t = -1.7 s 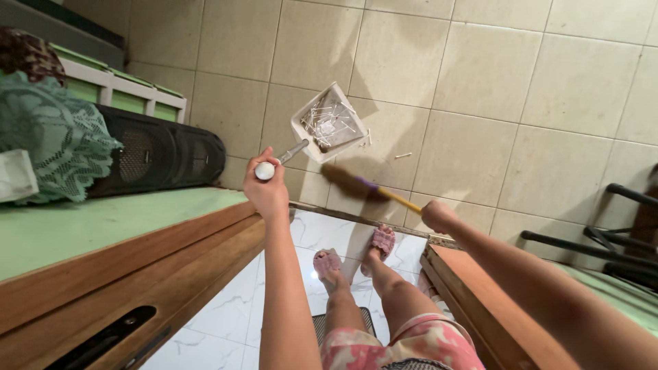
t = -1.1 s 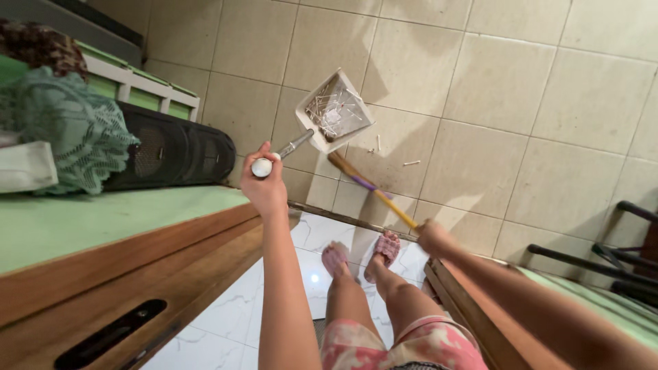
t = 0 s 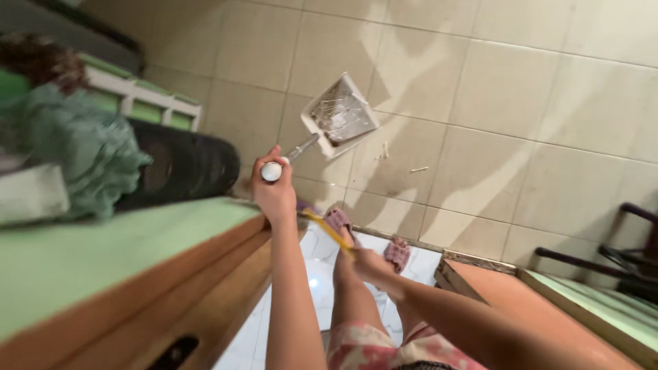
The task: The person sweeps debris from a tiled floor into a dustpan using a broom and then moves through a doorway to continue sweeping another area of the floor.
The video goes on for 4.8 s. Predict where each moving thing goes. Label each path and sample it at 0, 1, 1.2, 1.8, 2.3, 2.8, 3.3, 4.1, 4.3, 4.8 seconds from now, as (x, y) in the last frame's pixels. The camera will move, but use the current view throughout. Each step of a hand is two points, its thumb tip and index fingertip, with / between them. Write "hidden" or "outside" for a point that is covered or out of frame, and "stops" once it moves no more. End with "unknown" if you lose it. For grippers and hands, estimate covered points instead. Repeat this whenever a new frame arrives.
white long-handled dustpan: (337, 117) (261, 50) (275, 54) (365, 53) (422, 69) (398, 88) (390, 79) (387, 82) (388, 86) (370, 84)
broom with yellow handle: (317, 219) (293, 139) (350, 142) (414, 165) (424, 183) (519, 152) (440, 128) (397, 135) (482, 162) (385, 137)
left hand: (287, 165)/(280, 161) (216, 97)/(209, 92) (223, 93)/(217, 88) (292, 93)/(285, 89) (345, 89)/(340, 83) (345, 96)/(346, 89) (383, 105)/(386, 96) (393, 114)/(397, 112) (359, 107)/(365, 100) (358, 109)/(361, 102)
right hand: (359, 266)/(356, 259) (333, 167)/(334, 172) (381, 189)/(383, 194) (448, 210)/(450, 216) (474, 218)/(470, 219) (606, 234)/(602, 223) (456, 196)/(453, 191) (415, 209)/(415, 199) (475, 240)/(477, 233) (396, 206)/(396, 198)

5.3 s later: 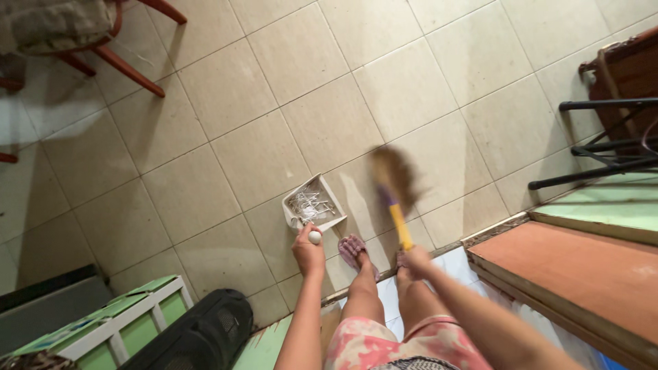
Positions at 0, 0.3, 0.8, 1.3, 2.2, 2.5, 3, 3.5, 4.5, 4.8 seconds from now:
white long-handled dustpan: (313, 207) (311, 206) (287, 219) (251, 247) (231, 267) (221, 282) (204, 312) (180, 329) (180, 338) (178, 337)
broom with yellow handle: (393, 203) (364, 209) (325, 215) (340, 148) (268, 182) (251, 200) (231, 224) (154, 144) (120, 311) (136, 286)
left hand: (317, 235)/(315, 228) (316, 234)/(315, 230) (270, 259)/(268, 257) (248, 293)/(245, 293) (242, 294)/(241, 297) (232, 315)/(229, 317) (223, 323)/(218, 328) (210, 353)/(207, 359) (205, 344)/(207, 347) (209, 341)/(208, 346)
right hand: (406, 254)/(409, 253) (431, 273)/(425, 258) (379, 258)/(375, 252) (363, 185)/(364, 181) (316, 190)/(317, 188) (317, 160)/(309, 163) (274, 212)/(276, 212) (189, 132)/(195, 132) (152, 260)/(151, 256) (133, 222)/(134, 228)

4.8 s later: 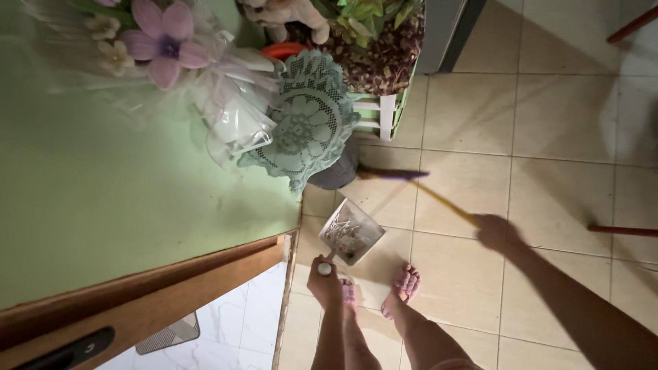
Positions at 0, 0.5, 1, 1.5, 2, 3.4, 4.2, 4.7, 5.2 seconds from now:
white long-handled dustpan: (350, 233) (345, 238) (331, 242) (305, 253) (284, 287) (268, 326) outside outside outside
broom with yellow handle: (414, 181) (393, 224) (515, 218) (395, 233) (344, 254) (316, 314) (324, 321) (390, 318) outside
left hand: (329, 263)/(326, 261) (331, 262)/(325, 255) (290, 274)/(288, 273) (280, 290)/(279, 287) (272, 324)/(268, 320) (262, 361)/(262, 356) outside outside outside
right hand: (478, 230)/(471, 218) (441, 275)/(438, 266) (500, 267)/(499, 252) (463, 300)/(457, 291) (396, 290)/(397, 286) (370, 365)/(369, 354) outside outside outside

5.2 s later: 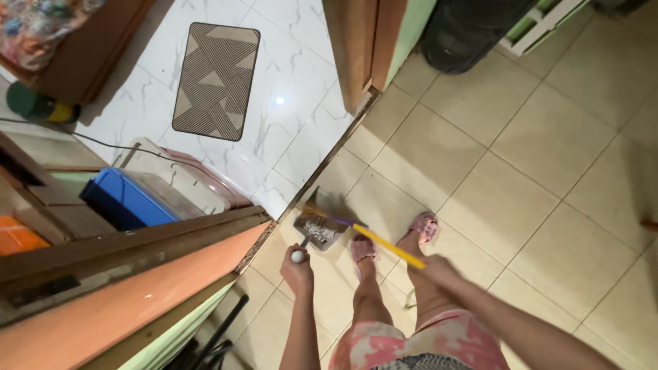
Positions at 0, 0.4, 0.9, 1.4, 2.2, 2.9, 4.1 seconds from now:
white long-handled dustpan: (319, 230) (293, 242) (267, 274) (254, 281) outside outside outside
broom with yellow handle: (356, 227) (447, 143) (313, 255) (325, 227) (312, 264) (255, 336) outside
left hand: (304, 254)/(301, 249) (257, 299)/(254, 297) (245, 300)/(242, 300) (247, 309)/(242, 307) outside outside outside
right hand: (415, 262)/(416, 262) (455, 181)/(459, 186) (382, 280)/(382, 275) (361, 269)/(368, 263) (341, 279)/(348, 278) (292, 334)/(299, 329) outside

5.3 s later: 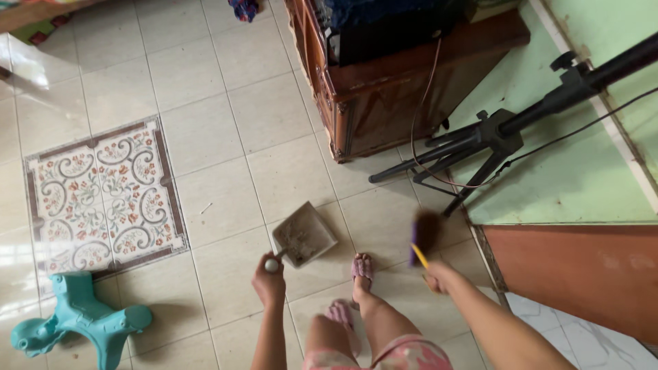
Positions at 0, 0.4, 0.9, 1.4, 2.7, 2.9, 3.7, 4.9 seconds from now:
white long-handled dustpan: (303, 236) (307, 210) (300, 193) (268, 190) (168, 226) (153, 232) (139, 231) (96, 274)
broom with yellow handle: (417, 248) (434, 221) (420, 195) (354, 208) (270, 206) (247, 179) (245, 158) (166, 205)
left hand: (281, 262)/(275, 257) (286, 236)/(283, 232) (280, 216)/(277, 211) (244, 217)/(242, 213) (151, 257)/(147, 255) (137, 264)/(132, 261) (133, 256)/(127, 253) (96, 306)/(89, 306)
right hand: (426, 265)/(422, 272) (455, 259)/(456, 267) (427, 239)/(424, 245) (376, 244)/(377, 250) (292, 239)/(292, 244) (307, 213)/(305, 212) (294, 187)/(298, 188) (205, 221)/(217, 221)

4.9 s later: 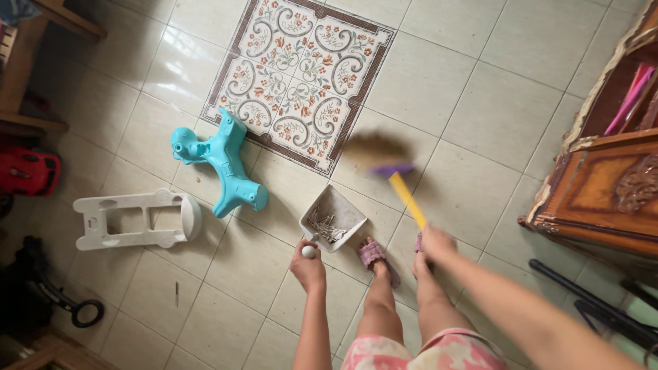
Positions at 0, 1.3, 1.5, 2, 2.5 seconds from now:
white long-handled dustpan: (331, 220) (315, 222) (317, 219) (359, 149) (390, 102)
broom with yellow handle: (395, 177) (457, 189) (376, 218) (541, 148) (444, 128)
left hand: (317, 250)/(314, 247) (302, 252)/(300, 244) (305, 247)/(303, 242) (319, 178)/(318, 172) (358, 115)/(356, 110)
right hand: (425, 229)/(430, 232) (452, 236)/(455, 244) (411, 272)/(414, 268) (536, 198)/(539, 205) (522, 196)/(512, 189)

